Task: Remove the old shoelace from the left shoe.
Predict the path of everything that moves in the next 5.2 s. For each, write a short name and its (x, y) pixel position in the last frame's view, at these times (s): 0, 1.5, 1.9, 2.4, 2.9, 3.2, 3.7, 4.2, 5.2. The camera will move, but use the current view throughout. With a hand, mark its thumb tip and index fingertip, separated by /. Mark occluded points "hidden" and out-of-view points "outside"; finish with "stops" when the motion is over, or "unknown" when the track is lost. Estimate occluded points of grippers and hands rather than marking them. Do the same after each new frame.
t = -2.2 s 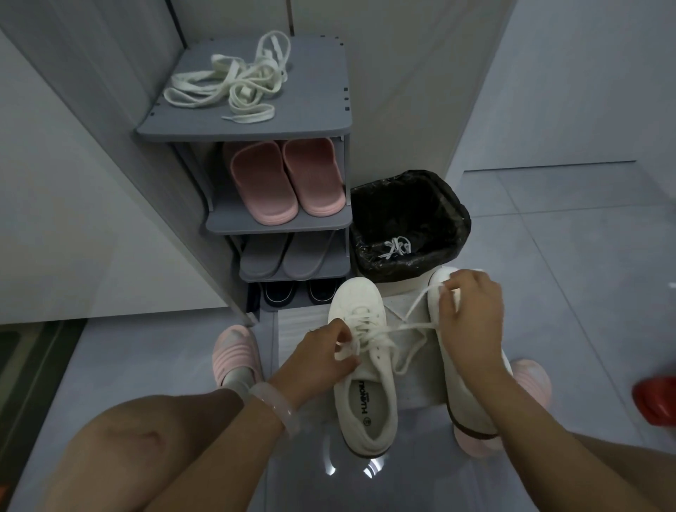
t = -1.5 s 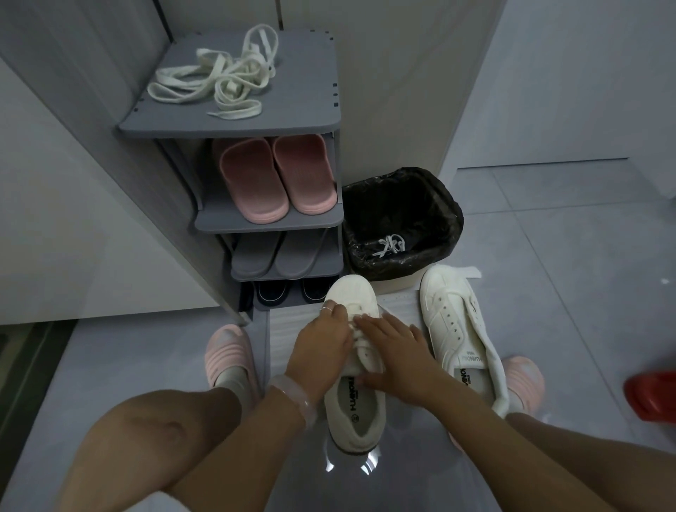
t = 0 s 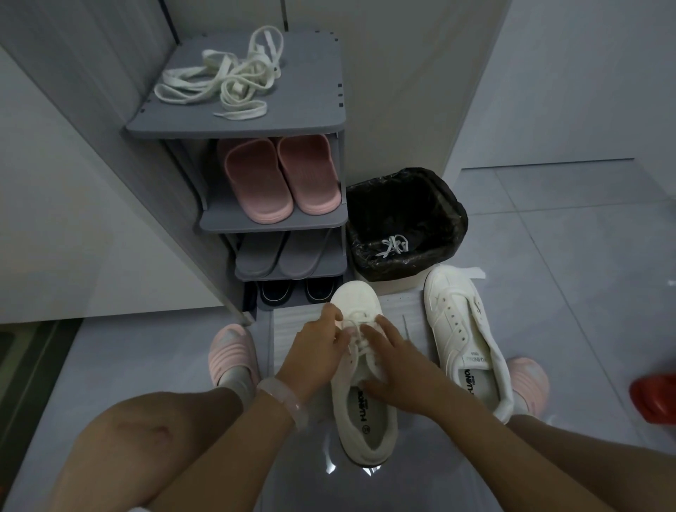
left hand: (351, 322)/(344, 322) (338, 310)/(333, 325) (349, 339)/(337, 345) (331, 314)/(319, 318) (347, 348)/(337, 351) (350, 347)/(341, 348) (356, 354)/(364, 334) stops
right hand: (355, 381)/(360, 317) (352, 370)/(365, 299) (351, 370)/(364, 298) (356, 356)/(357, 328) (365, 338)/(362, 328) (378, 329)/(375, 323) (377, 322)/(374, 322) (372, 333)/(378, 338) (368, 342)/(371, 340)

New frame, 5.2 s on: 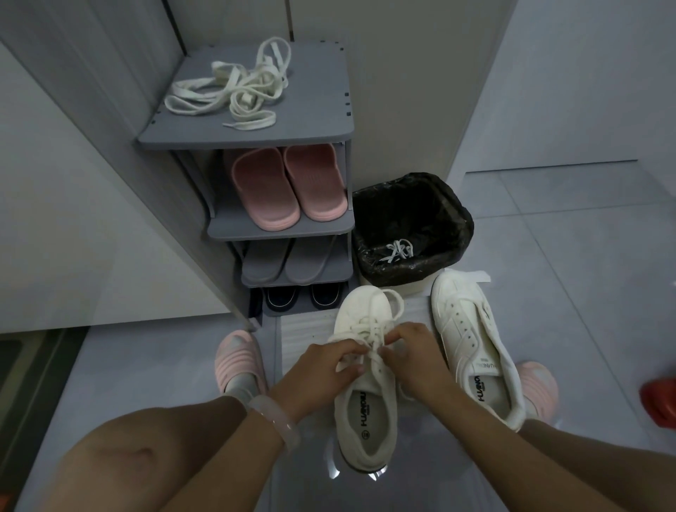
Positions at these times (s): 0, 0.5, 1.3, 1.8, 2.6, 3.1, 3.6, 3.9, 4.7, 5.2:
old white shoelace: (375, 336) (379, 333) (377, 327) (369, 335) (372, 334) (369, 334) (371, 335) (366, 330) (365, 326) (371, 333)
left hand: (366, 361)/(372, 343) (365, 361)/(372, 344) (365, 328)/(358, 325) (355, 330)/(355, 338) (362, 339)/(353, 344) (353, 313)/(352, 312) (363, 334)/(358, 335) (337, 293)/(338, 292) (353, 320)/(345, 318) (365, 327)/(367, 327)
right hand: (376, 349)/(379, 346) (380, 339)/(387, 353) (360, 377)/(379, 311) (357, 378)/(378, 307) (352, 372)/(382, 304) (349, 379)/(389, 309) stops

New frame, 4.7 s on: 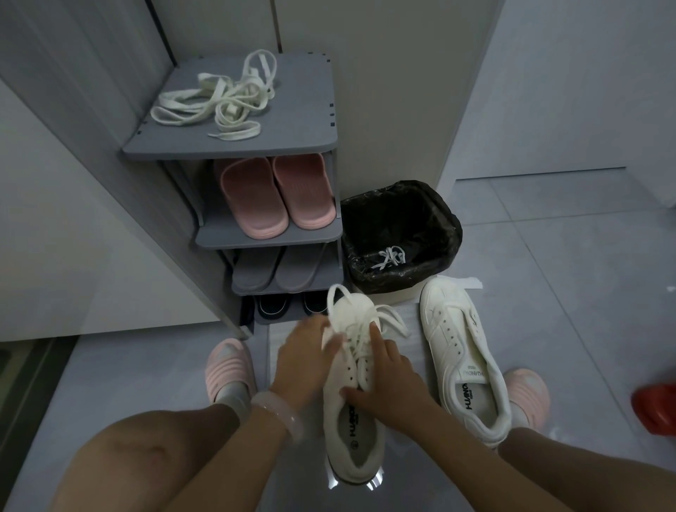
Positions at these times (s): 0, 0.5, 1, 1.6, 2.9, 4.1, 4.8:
old white shoelace: (352, 334) (357, 341) (355, 342) (350, 336) (352, 340) (354, 339) (366, 338)
left hand: (340, 328)/(332, 326) (352, 335)/(354, 335) (349, 346)/(343, 345) (325, 334)/(310, 310) (352, 371)/(358, 351) (347, 391)/(359, 346) (351, 389)/(362, 343)
right hand: (336, 388)/(371, 316) (336, 387)/(372, 315) (336, 387)/(370, 315) (346, 356)/(365, 309) (372, 379)/(368, 349) (380, 330)/(373, 324) (401, 304)/(396, 312)

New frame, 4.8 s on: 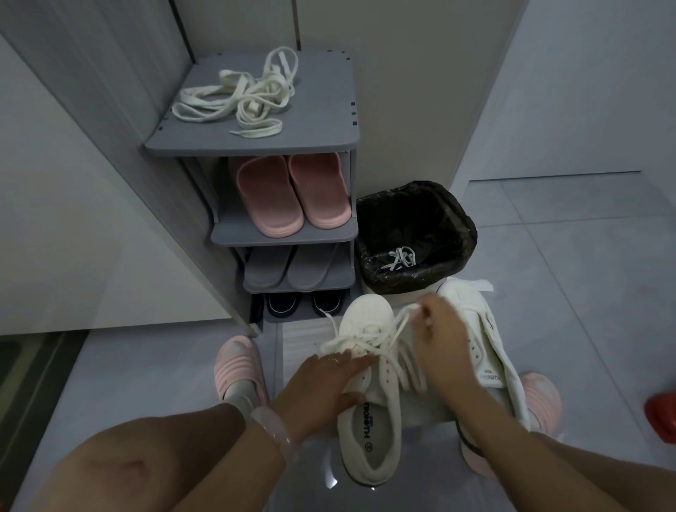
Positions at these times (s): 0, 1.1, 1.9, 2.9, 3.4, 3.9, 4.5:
left hand: (367, 390)/(378, 344) (368, 392)/(378, 347) (370, 392)/(380, 347) (369, 333)/(361, 331) (364, 335)/(356, 336) (362, 323)/(359, 321) (357, 317)/(351, 313)
right hand: (419, 306)/(414, 314) (397, 371)/(391, 352) (395, 356)/(391, 338) (375, 371)/(392, 329) (367, 384)/(391, 323) (364, 385)/(393, 322) (364, 388)/(388, 329)

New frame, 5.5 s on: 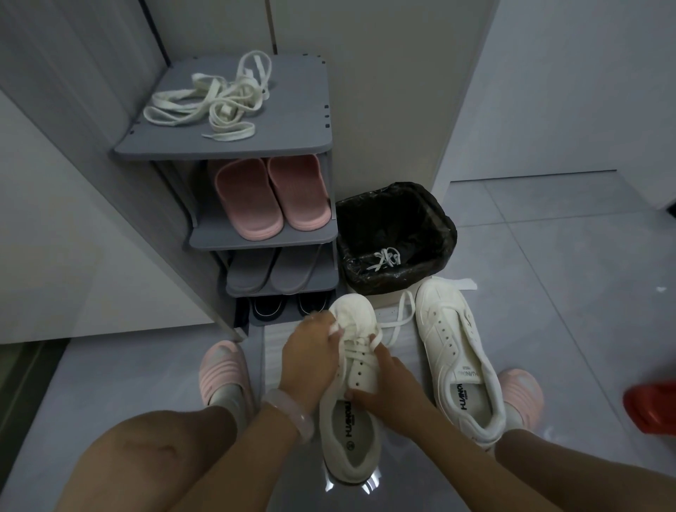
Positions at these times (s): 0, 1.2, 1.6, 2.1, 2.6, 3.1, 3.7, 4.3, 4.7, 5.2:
old white shoelace: (356, 341) (351, 334) (354, 333) (352, 339) (344, 336) (355, 340) (358, 340) (357, 342) (374, 339) (370, 341)
left hand: (337, 319)/(332, 326) (336, 336)/(336, 334) (302, 311)/(301, 308) (350, 371)/(370, 346) (348, 379)/(365, 354) (355, 384)/(363, 347) (356, 383)/(361, 349) (359, 382)/(367, 348) stops
right hand: (341, 390)/(369, 332) (341, 390)/(368, 333) (344, 378)/(371, 332) (364, 336)/(367, 337) (355, 323)/(357, 327) (371, 334)/(367, 336) (373, 331)/(376, 336) (376, 334)/(376, 339) (409, 308)/(404, 290) (391, 324)/(388, 327)

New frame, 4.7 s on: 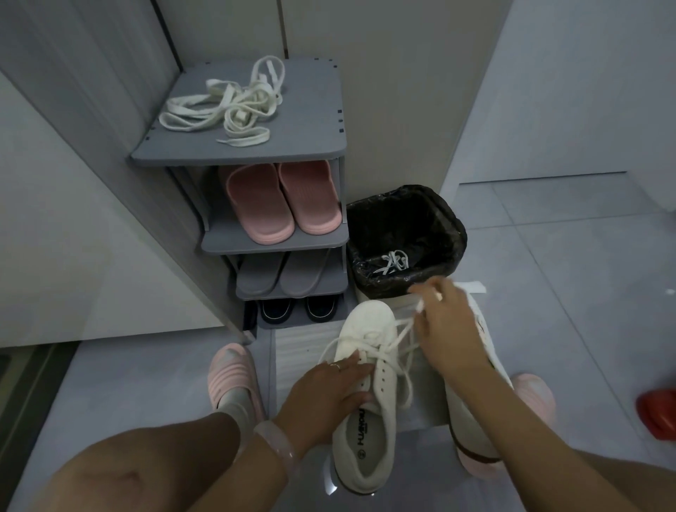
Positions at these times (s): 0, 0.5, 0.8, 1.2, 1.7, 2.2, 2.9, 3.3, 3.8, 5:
old white shoelace: (387, 344) (383, 347) (389, 343) (387, 344) (373, 344) (380, 341) (374, 342) (370, 344) (367, 340) (365, 329)
left hand: (374, 390)/(378, 355) (374, 387)/(380, 355) (372, 387)/(378, 352) (372, 388)/(380, 355) (357, 343)/(360, 334) (364, 338)/(360, 340) (357, 327)/(355, 329) (356, 347)/(354, 346) (360, 339)/(349, 325) (334, 262)/(332, 263)
right hand: (422, 314)/(416, 296) (404, 329)/(401, 333) (415, 333)/(413, 315) (424, 314)/(417, 314) (383, 345)/(397, 313) (361, 377)/(389, 325) (358, 381)/(389, 323) (358, 383)/(388, 322) (357, 384)/(380, 329) (357, 384)/(379, 329)

